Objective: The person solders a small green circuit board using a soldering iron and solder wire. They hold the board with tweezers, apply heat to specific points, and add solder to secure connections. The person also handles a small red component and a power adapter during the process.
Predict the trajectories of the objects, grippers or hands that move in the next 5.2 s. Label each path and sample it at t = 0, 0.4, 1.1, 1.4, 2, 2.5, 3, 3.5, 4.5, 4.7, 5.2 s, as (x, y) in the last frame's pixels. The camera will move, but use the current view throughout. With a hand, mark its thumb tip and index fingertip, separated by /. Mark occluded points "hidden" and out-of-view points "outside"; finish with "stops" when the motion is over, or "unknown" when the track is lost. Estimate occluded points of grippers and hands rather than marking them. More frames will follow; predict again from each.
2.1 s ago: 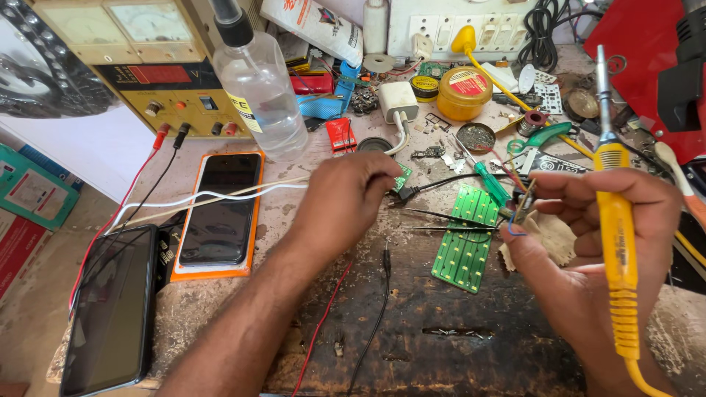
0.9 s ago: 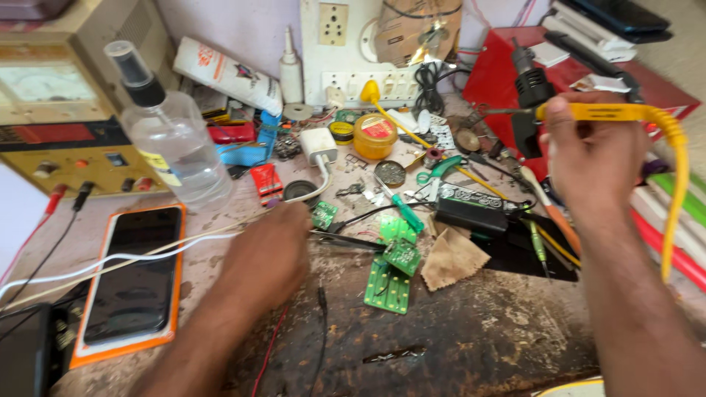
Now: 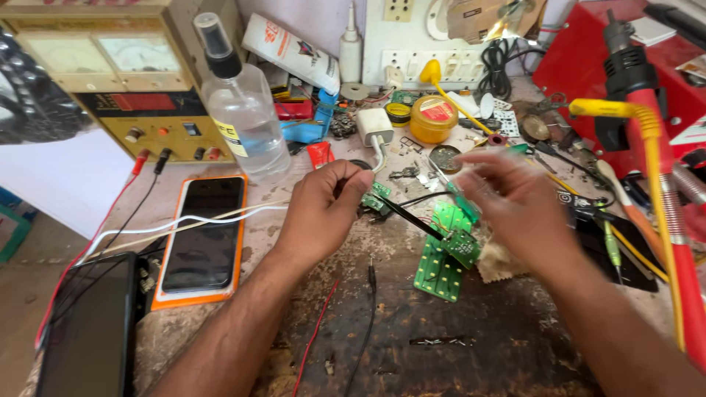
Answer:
black tweezers: (410, 217) (414, 248) stops
red test lead wire: (317, 329) (317, 329) (317, 329) (317, 329) (317, 329) (317, 329) (317, 329) (317, 329) (351, 333) (359, 337) (356, 336)
black test lead wire: (370, 328) (370, 328) (370, 328) (370, 328) (370, 328) (370, 328) (370, 328) (396, 359) (416, 330) (419, 313) (426, 302)
tiny electronic component: hidden (384, 188) (420, 198) (419, 195) (418, 203) (416, 205) (410, 195) hidden hidden (407, 197) (420, 183)
left hand: (367, 176)/(365, 189) (381, 178)/(382, 193) (412, 203)/(414, 202) (413, 204)/(415, 201) (409, 206)/(404, 199) (406, 206)/(402, 202) (401, 199)/(400, 200) (356, 166)/(359, 171) (391, 198)/(398, 205) (398, 186)/(402, 194) (398, 195)/(407, 180)
right hand: (460, 183)/(465, 161) (392, 191)/(391, 176) (433, 208)/(436, 194) (430, 219)/(432, 189) (446, 205)/(423, 203) (432, 214)/(426, 199) (419, 202)/(420, 191) (370, 287)/(355, 263) (419, 218)/(410, 208) (418, 199)/(419, 180) (439, 186)/(435, 180)

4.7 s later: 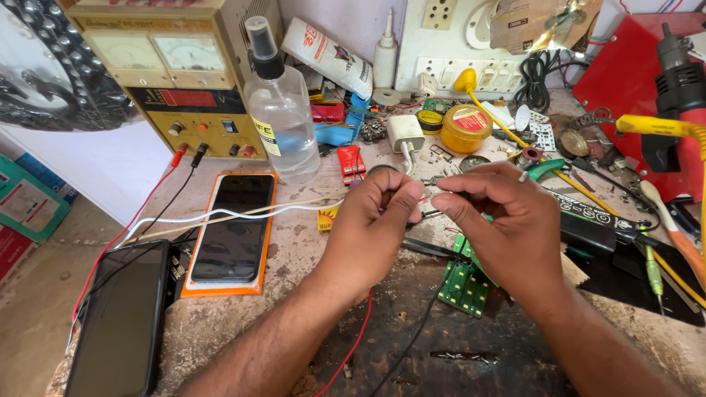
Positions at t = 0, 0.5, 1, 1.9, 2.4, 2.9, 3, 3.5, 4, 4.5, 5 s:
red test lead wire: (363, 328) (359, 326) (369, 326) (378, 319) (365, 318) (362, 320) (362, 321) (363, 323) (368, 308) (371, 300) (353, 306)
black test lead wire: (428, 312) (437, 302) (439, 304) (437, 302) (423, 285) (427, 285) (427, 287) (427, 288) (405, 281) (389, 276) (377, 286)
tiny electronic component: (427, 197) (442, 184) (445, 191) (447, 187) (436, 188) (433, 196) (434, 196) (434, 196) hidden hidden hidden
left hand: (419, 185)/(422, 194) (418, 195)/(429, 180) (428, 198)/(431, 186) (433, 204)/(439, 192) (417, 188)/(423, 187) (421, 195)/(425, 193) (423, 196)/(427, 195) (422, 194)/(427, 193) (395, 180)/(398, 180) (417, 206)/(416, 208) (417, 196)/(418, 198)
right hand: (439, 201)/(441, 180) (462, 188)/(458, 183) (459, 199)/(455, 188) (455, 197)/(453, 191) (443, 205)/(442, 174) (443, 212)/(436, 194) (445, 210)/(436, 195) (444, 210)/(434, 194) (453, 131)/(446, 127) (393, 127)/(380, 115) (419, 100)/(448, 103)

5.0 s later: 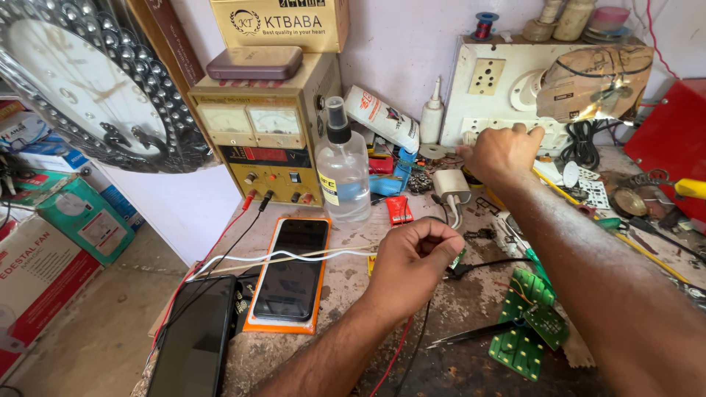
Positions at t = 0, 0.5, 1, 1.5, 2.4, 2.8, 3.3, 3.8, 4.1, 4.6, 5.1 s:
red test lead wire: (396, 353) (395, 353) (389, 356) (406, 378) (399, 366) (397, 368) (395, 370) (389, 391) outside (359, 392) outside
black test lead wire: (421, 334) (422, 334) (414, 337) (442, 341) (466, 345) (462, 344) (463, 349) (463, 357) (464, 372) (472, 378) (465, 377)
left hand: (459, 244)/(460, 246) (459, 242)/(459, 243) (452, 236)/(453, 238) (486, 276)/(489, 273) (443, 228)/(446, 222) (449, 234)/(451, 232) (445, 233)/(452, 232) (441, 239)/(442, 238) (445, 237)/(444, 231) (424, 265)/(404, 257) (444, 247)/(430, 231)
right hand: (459, 150)/(488, 153) (463, 150)/(491, 155) (457, 141)/(461, 154) (499, 204)/(484, 182) (470, 247)/(458, 224) (472, 243)/(461, 231) (476, 239)/(463, 232) (463, 249)/(457, 239) (465, 246)/(462, 238) (474, 265)/(462, 255) (479, 278)/(474, 271)

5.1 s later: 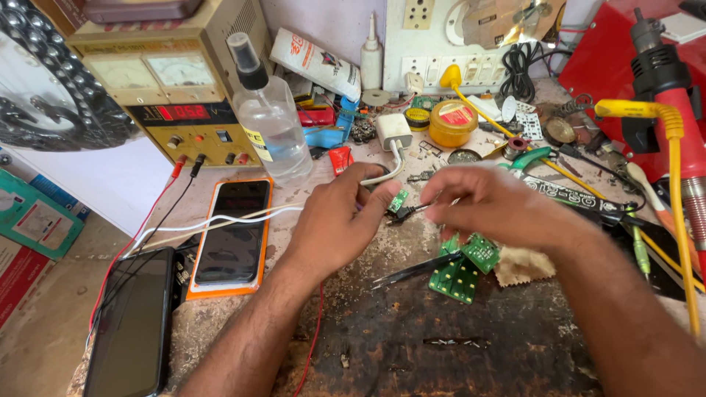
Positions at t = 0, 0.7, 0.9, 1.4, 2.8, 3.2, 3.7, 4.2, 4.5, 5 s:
small green circuit board with yellow transformer: (396, 201) (424, 167) (425, 167) (430, 167) (419, 167) (421, 168) (421, 200) (430, 97) (408, 96) hidden
black test lead wire: (406, 301) (392, 293) stops
left hand: (390, 191)/(376, 177) (416, 198)/(401, 146) (424, 204)/(413, 152) (426, 211)/(412, 155) (393, 175)/(410, 152) (383, 170)/(419, 160) (401, 198)/(392, 179) (382, 190)/(373, 192) (386, 183)/(375, 191) (379, 198)/(372, 199)
right hand: (425, 216)/(422, 211) (458, 154)/(433, 146) (467, 157)/(439, 148) (479, 158)/(446, 151) (458, 171)/(447, 152) (467, 173)/(454, 153) (437, 199)/(435, 196) (442, 94)/(445, 91) (422, 96)/(426, 89) (392, 123)/(372, 118)

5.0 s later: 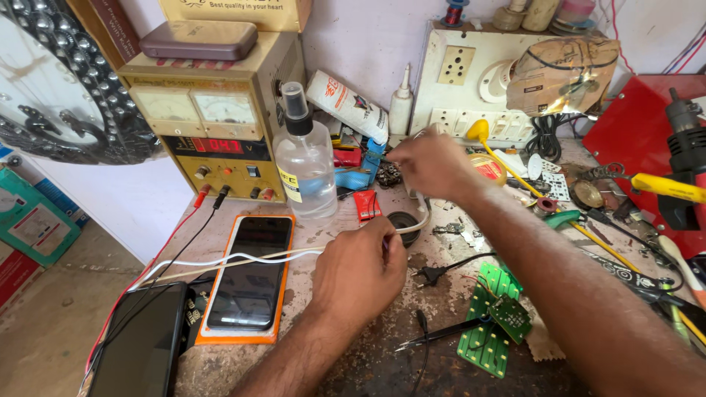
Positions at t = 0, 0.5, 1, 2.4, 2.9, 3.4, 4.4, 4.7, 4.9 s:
circuit board with blue and orange components: hidden hidden hidden hidden hidden hidden (452, 201) (454, 211) (468, 227)
left hand: (396, 243)/(388, 242) (397, 243)/(390, 244) (397, 231)/(392, 229) (401, 230)/(394, 232) (401, 225)/(393, 227) (397, 217)/(392, 214) (435, 232)/(432, 199) (433, 237)/(431, 205) (437, 252)/(439, 220)
right hand: (409, 165)/(390, 159) (406, 146)/(401, 141) (405, 154)/(403, 149) (401, 160)/(399, 159) (390, 165)/(399, 160) (396, 154)/(399, 143) (460, 222)/(481, 202) (468, 249)/(509, 203) (472, 257)/(509, 180)

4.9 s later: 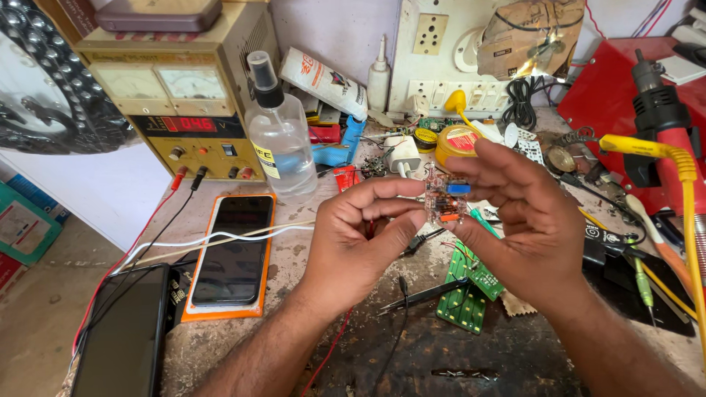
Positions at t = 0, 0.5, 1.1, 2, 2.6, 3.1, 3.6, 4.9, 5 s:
yellow soldering iron: (624, 144) (624, 144) (624, 144) (624, 144) (624, 144) (624, 144) (624, 144) (621, 157) (616, 160)
circuit board with blue and orange components: (446, 196) (444, 197) (442, 200) (444, 199) (434, 207) (434, 201) (429, 203) (395, 212) (397, 212)
left hand: (417, 222)/(418, 192) (417, 223)/(418, 190) (416, 223)/(417, 194) (418, 220)/(420, 195) (409, 213)/(410, 187) (410, 211)/(407, 201) (405, 209)/(397, 197) (394, 230)/(411, 204) (395, 231)/(412, 204)
right hand: (450, 225)/(482, 145) (453, 233)/(467, 157) (452, 234)/(465, 161) (453, 232)/(463, 165) (439, 232)/(449, 177) (443, 231)/(453, 175) (442, 236)/(449, 179) (571, 151)/(579, 164) (566, 152)/(574, 164)

